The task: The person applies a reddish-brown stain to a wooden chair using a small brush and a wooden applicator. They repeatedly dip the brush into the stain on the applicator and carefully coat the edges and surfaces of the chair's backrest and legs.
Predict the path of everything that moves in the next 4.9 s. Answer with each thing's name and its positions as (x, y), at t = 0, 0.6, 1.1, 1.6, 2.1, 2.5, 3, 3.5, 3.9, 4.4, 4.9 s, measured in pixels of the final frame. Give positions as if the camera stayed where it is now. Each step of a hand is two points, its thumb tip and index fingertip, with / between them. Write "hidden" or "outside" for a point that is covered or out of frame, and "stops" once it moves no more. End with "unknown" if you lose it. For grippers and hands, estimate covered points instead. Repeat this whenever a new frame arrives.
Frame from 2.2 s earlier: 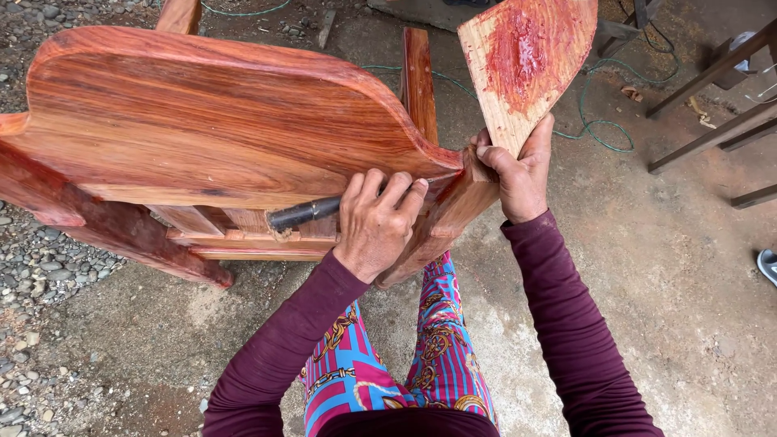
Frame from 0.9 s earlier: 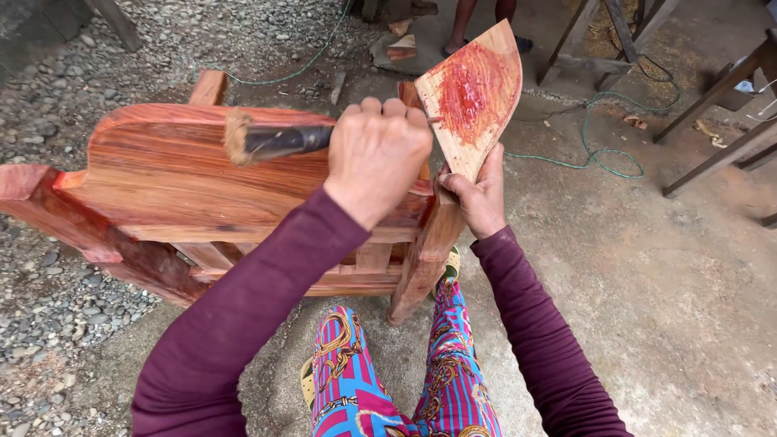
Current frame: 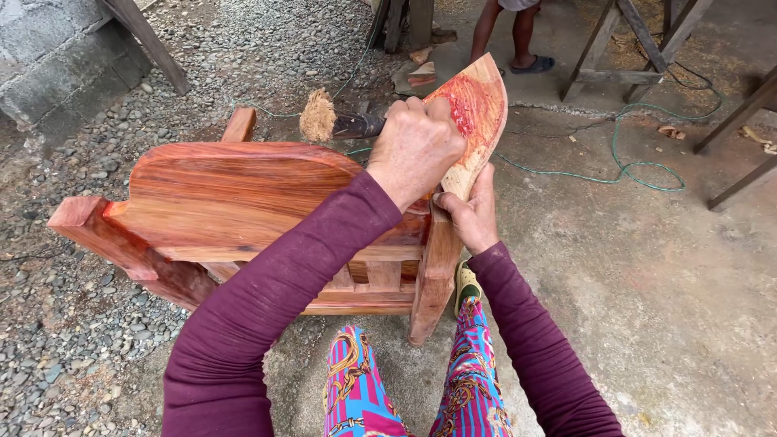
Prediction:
black-handled chisel-like tool with frayed end: (364, 125) (344, 135) (361, 134) (320, 162) (300, 358) (344, 406) outside (323, 375) (276, 302) (291, 226) (308, 210)
wedge-shaped wooden palette with red stain: (471, 119) (467, 119) (468, 119) (462, 119) (467, 120) (474, 124) (480, 133) (460, 123) stops
left hand: (430, 141)/(423, 130) (425, 147)/(420, 144) (434, 154)/(428, 144) (412, 169)/(406, 165) (297, 370)/(302, 366) (345, 402)/(351, 397) (346, 425)/(352, 422) (323, 382)/(326, 359) (339, 296)/(359, 269) (358, 235)/(374, 214) (371, 220)/(383, 203)
right hand: (441, 196)/(462, 156) (440, 195)/(461, 157) (441, 196)/(462, 158) (442, 193)/(463, 157) (450, 195)/(468, 157) (459, 197)/(474, 163) (460, 200)/(479, 164) (447, 192)/(461, 161) stops

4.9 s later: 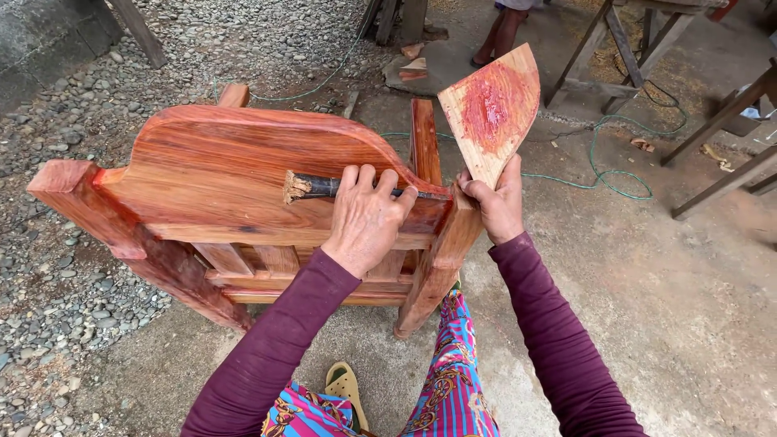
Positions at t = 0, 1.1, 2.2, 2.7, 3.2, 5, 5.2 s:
black-handled chisel-like tool with frayed end: (330, 188) (321, 191) (332, 186) (336, 187) (335, 189) (376, 361) (372, 304)
wedge-shaped wooden palette with red stain: (490, 112) (492, 110) (489, 113) (489, 113) (488, 114) (504, 89) (484, 93)
left hand: (397, 203)/(409, 187) (391, 202)/(402, 190) (398, 199)/(397, 197) (400, 203)/(396, 199) (401, 206)/(398, 203) (367, 369)/(367, 353) (359, 326)/(369, 293)
right hand: (471, 183)/(487, 154) (472, 184)/(486, 154) (470, 183)/(486, 152) (468, 185)/(485, 150) (469, 184)/(486, 152) (493, 153)/(499, 127) (469, 158)/(475, 128)

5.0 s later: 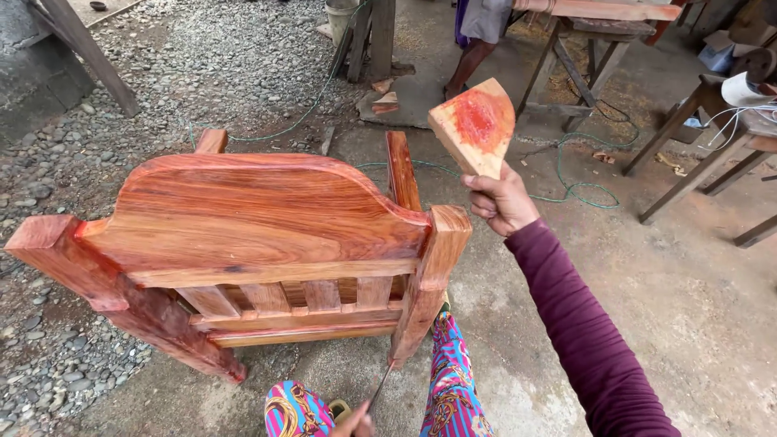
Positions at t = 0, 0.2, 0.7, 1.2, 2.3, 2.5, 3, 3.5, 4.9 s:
black-handled chisel-like tool with frayed end: (374, 398) (369, 336) (331, 299) (371, 290) (350, 338) (359, 328) (314, 329) (316, 309) (326, 294)
wedge-shaped wooden palette with red stain: (476, 125) (459, 129) (461, 129) (495, 119) (529, 85) (468, 124) (429, 142) (437, 142) (467, 140)
left hand: (365, 407)/(365, 390) (357, 360)/(365, 325) (393, 283)/(394, 247) (381, 309)/(388, 268) (340, 355)/(345, 330) (348, 345)/(355, 315) (373, 310)/(384, 271) (378, 291)/(387, 258) (400, 257)/(395, 259)
right hand: (472, 182)/(475, 159) (451, 188)/(454, 161) (453, 192)/(462, 160) (482, 176)/(490, 150) (532, 134)/(522, 126) (480, 174)/(469, 156) (438, 204)/(438, 172) (440, 211)/(445, 174) (456, 201)/(462, 173)

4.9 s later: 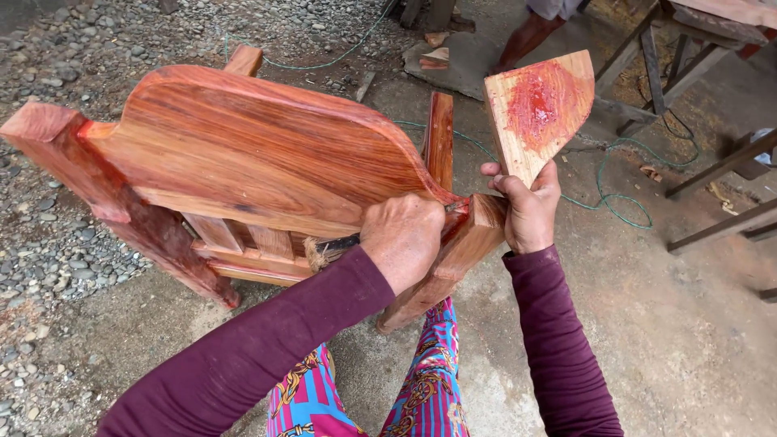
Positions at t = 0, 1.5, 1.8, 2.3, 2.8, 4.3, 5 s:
black-handled chisel-like tool with frayed end: (344, 249) (452, 341) (432, 237) (383, 163) (337, 229) (506, 131) (385, 155)
wedge-shaped wooden palette with red stain: (538, 112) (540, 111) (535, 112) (540, 112) (545, 115) (554, 106) (541, 117)
left hand: (431, 227)/(424, 228) (468, 283)/(451, 285) (429, 276)/(428, 244) (431, 219)/(421, 208) (416, 246)/(413, 228) (502, 213)/(491, 214) (440, 217)/(428, 210)

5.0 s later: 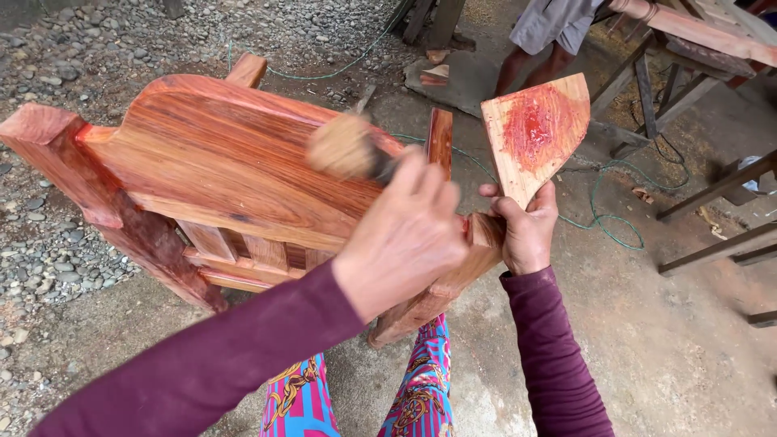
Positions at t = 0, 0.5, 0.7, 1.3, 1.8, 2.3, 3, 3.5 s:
black-handled chisel-like tool with frayed end: (381, 168) (342, 192) (370, 164) (370, 177) (417, 132) (419, 125) (408, 160) (409, 155)
left hand: (435, 231)/(423, 224) (417, 234)/(412, 221) (439, 217)/(430, 214) (436, 226)/(433, 219) (472, 189)/(462, 189) (482, 187)/(481, 178) (475, 205)/(471, 203) (475, 202)/(473, 201)

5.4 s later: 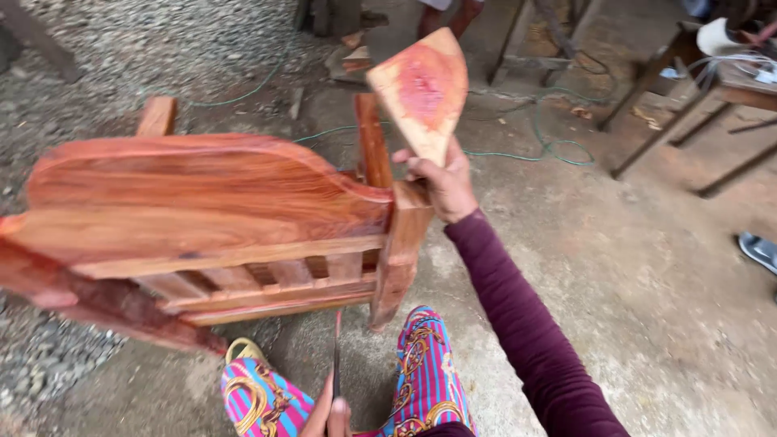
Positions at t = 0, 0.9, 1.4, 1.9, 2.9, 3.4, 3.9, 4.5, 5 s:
black-handled chisel-like tool with frayed end: (336, 382) (348, 286) (367, 265) (367, 254) (258, 309) (259, 281) (247, 279) (247, 272) (254, 274)
wedge-shaped wooden palette with red stain: (421, 92) (416, 148) (422, 164) (418, 177) (488, 239) (481, 246) (472, 259) (443, 275) (432, 283)
left hand: (336, 398)/(331, 362) (352, 305)/(339, 263) (370, 282)/(359, 246) (377, 295)/(367, 259) (319, 279)/(316, 253) (324, 260)/(323, 234) stops
right hand: (415, 160)/(421, 126) (408, 224)/(419, 178) (409, 242)/(424, 192) (401, 252)/(419, 206) (474, 303)/(481, 270) (471, 309)/(476, 277) (470, 328)/(470, 294) (453, 350)/(451, 311) (444, 356)/(442, 314)

